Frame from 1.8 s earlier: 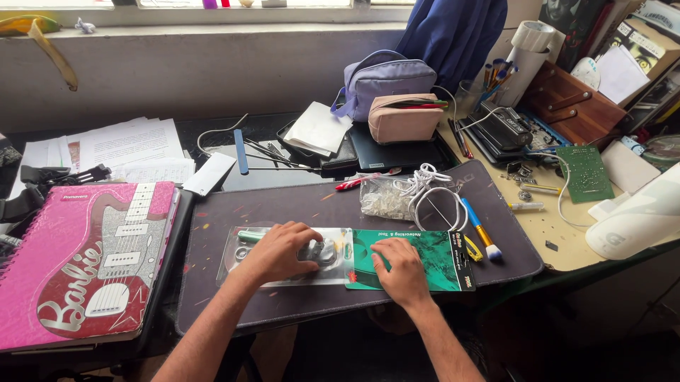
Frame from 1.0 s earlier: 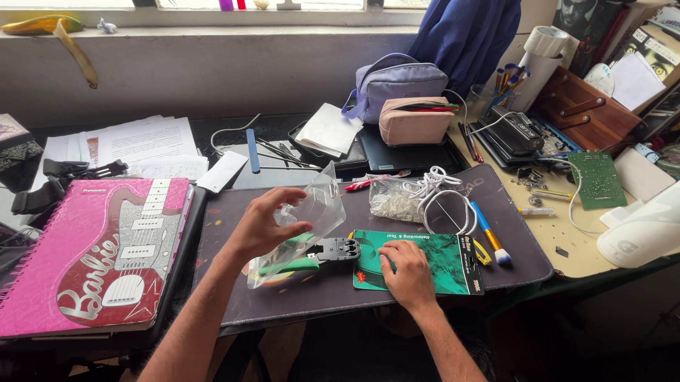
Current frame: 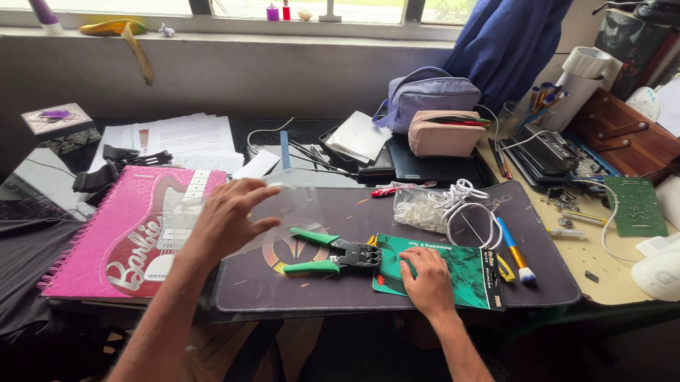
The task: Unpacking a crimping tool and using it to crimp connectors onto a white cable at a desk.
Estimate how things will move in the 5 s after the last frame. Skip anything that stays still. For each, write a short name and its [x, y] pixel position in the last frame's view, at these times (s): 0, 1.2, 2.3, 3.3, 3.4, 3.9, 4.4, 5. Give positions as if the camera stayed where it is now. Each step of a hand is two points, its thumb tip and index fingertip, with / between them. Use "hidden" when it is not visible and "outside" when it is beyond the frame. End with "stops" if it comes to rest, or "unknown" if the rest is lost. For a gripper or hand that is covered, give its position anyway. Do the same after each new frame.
clear plastic blister pack: [242, 218] [181, 235] [198, 231] stops
green packaging card: [438, 272] [454, 282] [194, 228] [131, 237] stops
green-handled crimping tool: [338, 254] [338, 254] [338, 254] [335, 256] [336, 257] [333, 248] [319, 221] [317, 223]
small yellow wire stripper: [373, 241] [373, 241] hidden hidden hidden [357, 229] [348, 201] [351, 195]
left hand: [279, 225]/[278, 190] [222, 243]/[215, 217] [128, 263]/[122, 250] [208, 273]/[207, 260] [279, 280]/[272, 260] [324, 269]/[308, 255] [311, 243]/[289, 235] [312, 247]/[294, 236]
right hand: [403, 264]/[400, 259] [448, 304]/[413, 283] [351, 255]/[355, 239] [385, 254]/[362, 241] [391, 258]/[363, 241] [362, 227]/[349, 219] [358, 202]/[352, 187] [361, 200]/[358, 189]

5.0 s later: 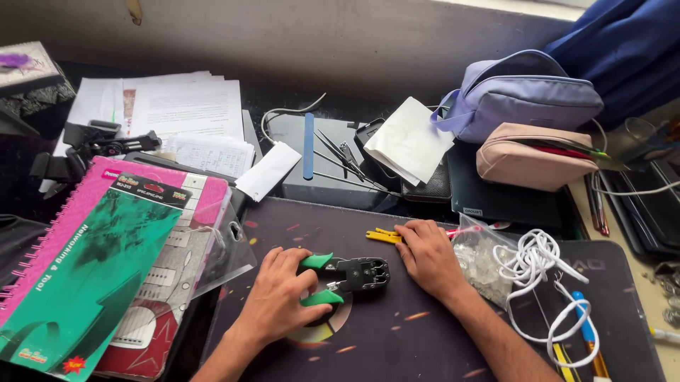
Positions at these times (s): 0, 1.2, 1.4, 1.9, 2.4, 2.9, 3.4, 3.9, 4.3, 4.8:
green-handled crimping tool: [338, 277] [499, 339] [507, 349] outside outside [514, 310] [464, 237] [408, 223] [435, 207] [446, 199]
white cable: [537, 276] [537, 276] [537, 276] [537, 271] [512, 253] [460, 232] [401, 218] [458, 256] [479, 258] [409, 228]
left hand: [327, 309]/[307, 293] [456, 354]/[454, 332] [480, 322]/[474, 318] [535, 324]/[551, 324] [478, 247]/[484, 244] [393, 220]/[407, 219] [339, 224]/[354, 220] [348, 231]/[344, 241] [364, 172]/[382, 172] [390, 181]/[374, 202]
right hand: [398, 245]/[396, 228] [479, 346]/[474, 299] [489, 365]/[478, 313] outside/[528, 349] outside/[525, 342] [498, 322]/[487, 262] [463, 255]/[431, 199] [402, 251]/[371, 194] [431, 234]/[405, 176] [441, 219]/[416, 170]

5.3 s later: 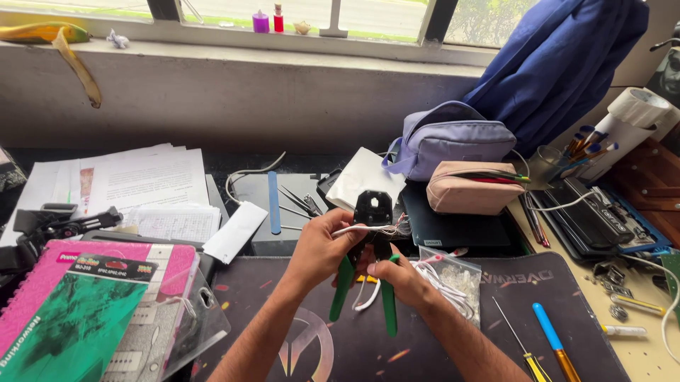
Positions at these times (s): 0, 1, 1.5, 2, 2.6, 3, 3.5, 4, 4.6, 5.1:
green-handled crimping tool: [370, 246] [367, 229] [367, 250] [361, 249] [356, 263] [355, 263] [381, 244] [389, 243] [378, 240] [369, 210]
white cable: [433, 282] [417, 257] [426, 268] [427, 266] [425, 263] [427, 281] [443, 287] [444, 289] [439, 287] [436, 284]
left hand: [369, 228]/[365, 227] [332, 212]/[338, 219] [352, 226]/[355, 228] [340, 213]/[330, 233] [337, 225]/[348, 233] [347, 222]/[336, 241] [335, 213]/[341, 234] [352, 240]/[368, 232] [344, 224]/[349, 227] [347, 245]/[348, 246]
right hand: [358, 277]/[340, 262] [364, 243]/[341, 224] [363, 273]/[350, 250] [362, 265]/[334, 244] [357, 277]/[335, 271] [353, 279]/[332, 260] [390, 249]/[355, 227] [391, 248]/[366, 222] [376, 245]/[360, 216] [368, 222]/[358, 184]

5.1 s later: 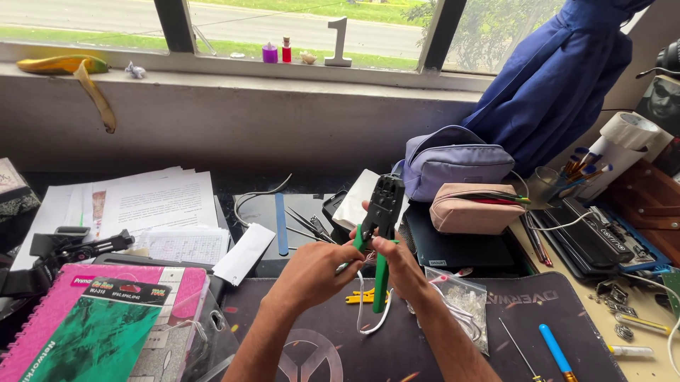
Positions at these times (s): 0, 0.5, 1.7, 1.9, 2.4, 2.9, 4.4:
green-handled crimping tool: [378, 230] [376, 239] [371, 240] [367, 240] [363, 242] [366, 240] [381, 213]
white cable: [446, 302] [443, 305] [438, 310] [436, 309] [433, 309] [433, 311] [441, 311]
left hand: [358, 264]/[358, 265] [359, 262]/[353, 258] [354, 250]/[361, 236] [352, 250]/[356, 235] [354, 255]/[353, 240] [379, 289]/[349, 261] [364, 259]/[349, 247]
right hand: [378, 242]/[366, 205] [378, 254]/[354, 222] [369, 263]/[351, 232] [358, 263]/[350, 233] [349, 262]/[348, 238] [359, 254]/[353, 236] [357, 276]/[349, 225]

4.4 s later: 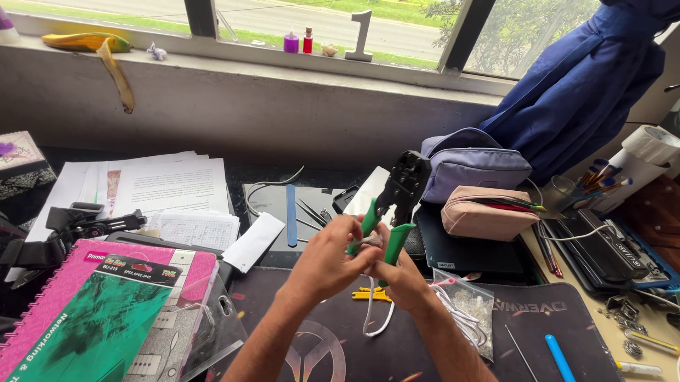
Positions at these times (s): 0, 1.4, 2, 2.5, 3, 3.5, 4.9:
green-handled crimping tool: [394, 210] [379, 222] [377, 221] [372, 216] [385, 221] [385, 223] [354, 233]
white cable: [452, 313] [357, 311] [356, 312] [356, 310] [358, 309] [358, 312] [350, 312]
left hand: [377, 255]/[362, 242] [357, 231]/[351, 235] [356, 233]/[354, 233] [351, 233]/[356, 220] [364, 237]/[366, 227] [367, 244]/[370, 233] [329, 249]/[337, 259]
right hand: [366, 272]/[361, 220] [360, 271]/[357, 238] [360, 270]/[345, 246] [358, 267]/[356, 228] [364, 263]/[357, 237] [372, 262]/[363, 256] [340, 256]/[335, 261]

